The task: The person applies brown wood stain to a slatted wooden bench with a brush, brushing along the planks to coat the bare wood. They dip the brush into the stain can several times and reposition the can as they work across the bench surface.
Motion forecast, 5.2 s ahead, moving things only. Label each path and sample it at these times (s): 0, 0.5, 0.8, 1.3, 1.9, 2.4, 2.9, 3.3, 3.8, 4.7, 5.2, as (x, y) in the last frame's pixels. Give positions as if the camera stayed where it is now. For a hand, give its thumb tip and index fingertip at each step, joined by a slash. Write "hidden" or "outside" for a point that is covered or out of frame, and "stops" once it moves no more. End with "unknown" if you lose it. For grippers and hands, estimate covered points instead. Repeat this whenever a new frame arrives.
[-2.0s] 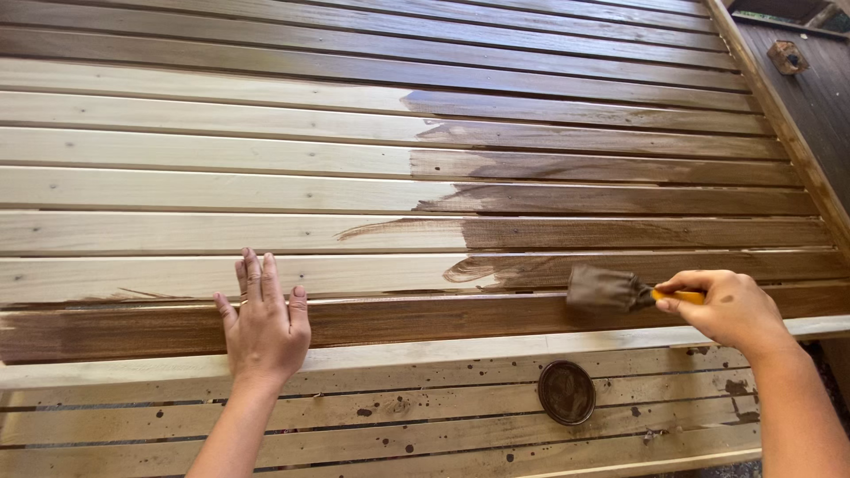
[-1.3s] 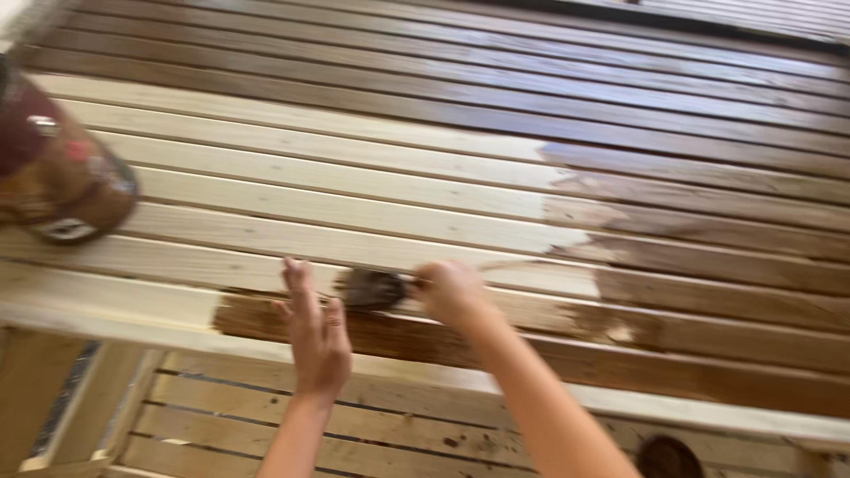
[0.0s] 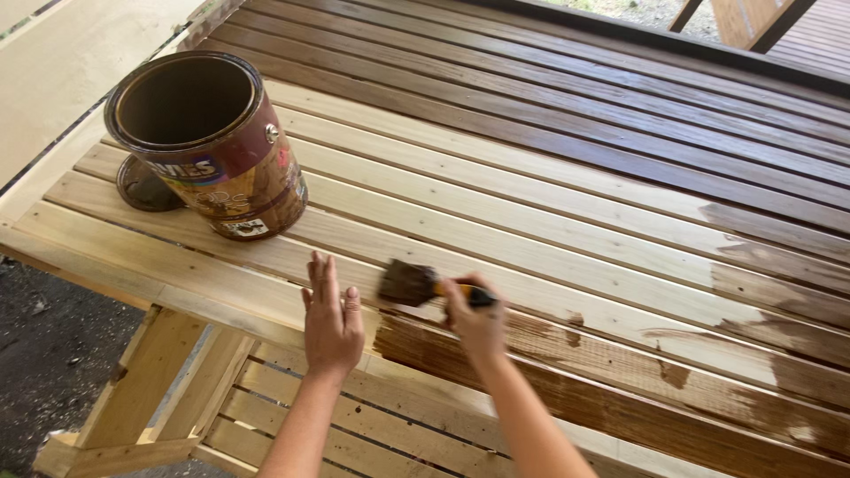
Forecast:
paintbrush with yellow and black handle: (436, 287) (606, 356) (423, 288) (642, 384) (494, 309) (614, 339) (414, 267) (627, 339) (409, 310) (424, 271) (739, 401)
right hand: (443, 284)/(443, 293) (620, 349)/(614, 356) (429, 281)/(431, 293) (666, 378)/(663, 381) (505, 301)/(506, 312) (633, 362)/(626, 348) (423, 282)/(417, 268) (634, 361)/(630, 343) (422, 327)/(414, 310) (432, 267)/(431, 277) (759, 396)/(770, 400)

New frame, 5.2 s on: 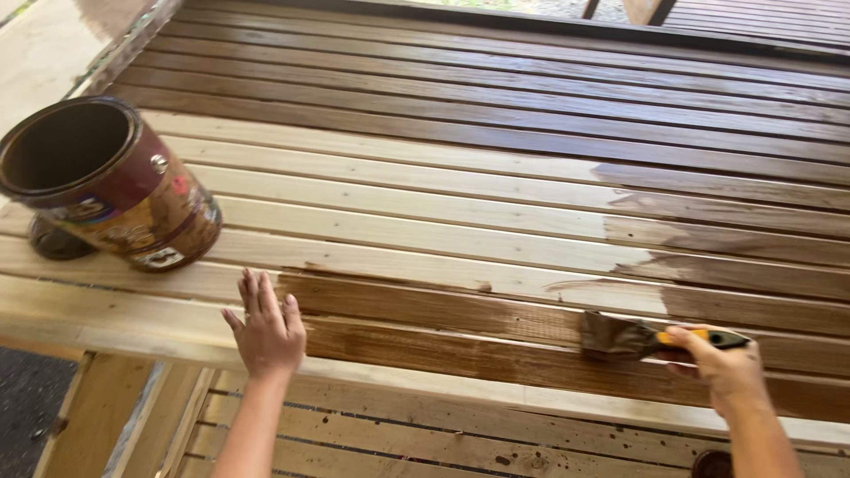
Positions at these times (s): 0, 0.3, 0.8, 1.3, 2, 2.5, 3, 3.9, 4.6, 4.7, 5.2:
paintbrush with yellow and black handle: (657, 339) (534, 317) (570, 330) (426, 330) (472, 337) (523, 338) (602, 331) (725, 347) (663, 359) (579, 358) (824, 369)
left hand: (290, 292)/(260, 269) (405, 319)/(374, 288) (382, 314)/(351, 286) (367, 313)/(336, 283) (370, 314)/(339, 284) (364, 318)/(328, 285) (459, 330)/(427, 287) (435, 332)/(408, 294) (430, 324)/(402, 290) stops
right hand: (670, 330)/(682, 332) (544, 307)/(544, 312) (574, 333)/(571, 331) (443, 347)/(435, 330) (482, 351)/(473, 338) (536, 356)/(527, 337) (617, 324)/(612, 328) (736, 342)/(734, 343) (673, 379)/(667, 362) (605, 376)/(599, 359) (839, 369)/(830, 360)

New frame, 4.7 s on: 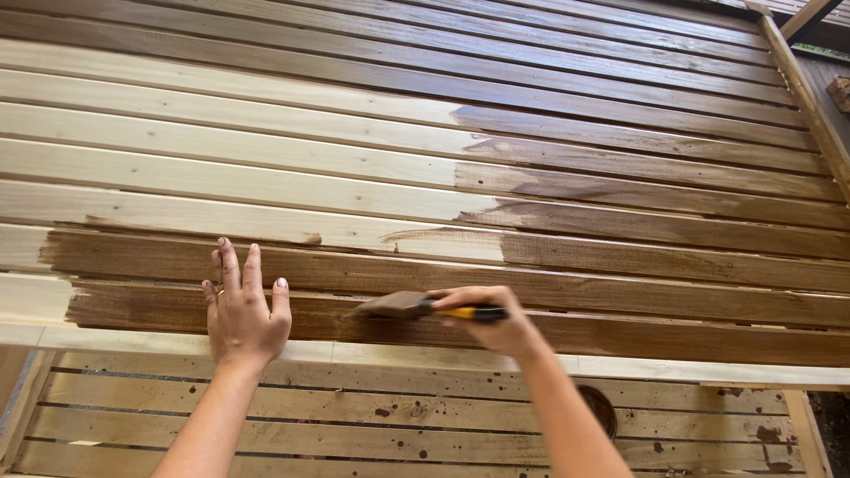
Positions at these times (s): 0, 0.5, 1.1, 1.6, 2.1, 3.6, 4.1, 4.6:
paintbrush with yellow and black handle: (432, 308) (650, 306) (377, 244) (580, 255) (418, 234) (354, 216) outside outside
left hand: (279, 281)/(248, 245) (284, 281)/(255, 247) (279, 277)/(246, 242) (293, 273)/(259, 238) (297, 266)/(263, 229) outside outside outside
right hand: (457, 324)/(449, 308) (660, 306)/(657, 298) (388, 236)/(396, 256) (581, 244)/(590, 250) (430, 227)/(436, 233) (352, 205)/(362, 206) outside/(13, 51) outside

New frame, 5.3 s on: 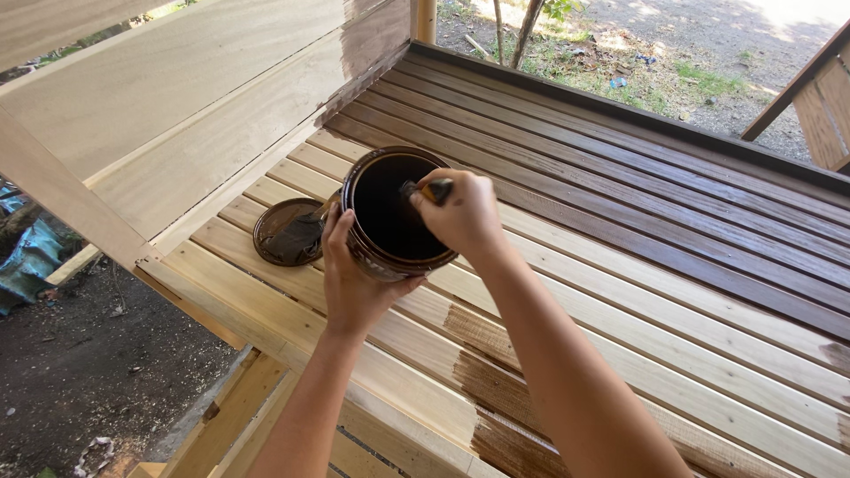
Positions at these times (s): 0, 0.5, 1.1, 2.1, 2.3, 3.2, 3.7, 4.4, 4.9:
paintbrush with yellow and black handle: (417, 193) (453, 174) (599, 360) (594, 372) (769, 472) (536, 359) outside (531, 350) outside
open maroon can of wood stain: (394, 215) (381, 220) (359, 229) (350, 225) stops
left hand: (427, 271)/(349, 212) (408, 257)/(322, 201) (401, 267)/(292, 232) (453, 376)/(435, 336) (500, 406)/(481, 362) (493, 404)/(472, 362) (500, 406)/(481, 361) (498, 403)/(471, 361) (494, 400)/(468, 359)
right hand: (415, 203)/(417, 189) (456, 166)/(461, 166) (614, 354)/(617, 355) (602, 368)/(605, 377) (777, 463)/(790, 474) (545, 362)/(544, 357) outside (541, 342)/(543, 360) outside

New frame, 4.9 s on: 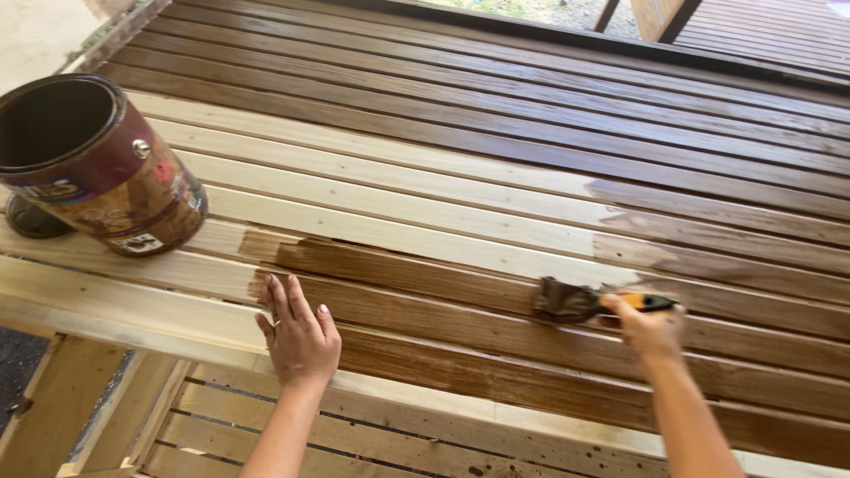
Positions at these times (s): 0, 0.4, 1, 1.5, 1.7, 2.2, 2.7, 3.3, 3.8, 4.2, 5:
paintbrush with yellow and black handle: (602, 303) (651, 325) (641, 330) (540, 317) (540, 320) (772, 359) (542, 286) (667, 308) (707, 318) (541, 284) (454, 267)
left hand: (322, 304)/(289, 275) (337, 308)/(310, 274) (356, 317)/(324, 285) (396, 330)/(368, 291) (392, 327)/(363, 291) (397, 329)/(370, 292) (389, 327)/(362, 291) (392, 330)/(363, 293) (397, 328)/(368, 291) (392, 324)/(361, 289) (394, 325)/(357, 286)
right hand: (611, 297)/(621, 313) (655, 319)/(660, 323) (640, 342)/(640, 332) (557, 331)/(551, 322) (558, 331)/(551, 324) (790, 362)/(792, 361) (555, 287)/(556, 288) (673, 322)/(665, 317) (716, 329)/(714, 312) (560, 297)/(556, 285) (468, 271)/(459, 263)

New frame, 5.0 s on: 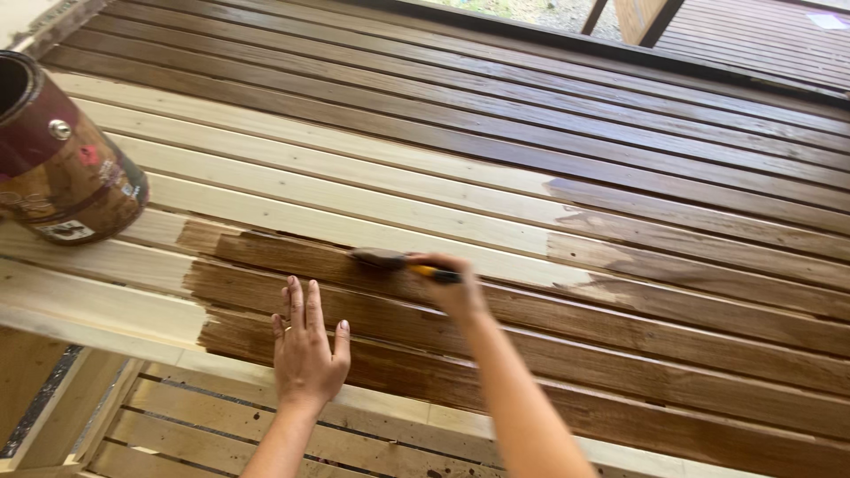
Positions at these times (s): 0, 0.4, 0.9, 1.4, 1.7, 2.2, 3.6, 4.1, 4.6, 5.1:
paintbrush with yellow and black handle: (408, 264) (448, 267) (407, 261) (295, 231) (436, 243) (246, 240) (311, 279) (334, 271) (486, 300) (332, 269)
left hand: (344, 322)/(307, 281) (327, 316)/(288, 276) (258, 299)/(218, 268) (256, 299)/(213, 268) (258, 298)/(212, 267) (249, 297)/(203, 269) (249, 293)/(201, 265) (248, 289)/(203, 262) (253, 294)/(210, 267) (252, 294)/(210, 266)
right hand: (422, 269)/(413, 260) (457, 279)/(451, 264) (415, 277)/(409, 261) (307, 245)/(302, 232) (432, 244)/(438, 240) (251, 248)/(250, 234) (333, 296)/(321, 275) (364, 292)/(351, 270) (508, 318)/(498, 295) (359, 288)/(351, 268)

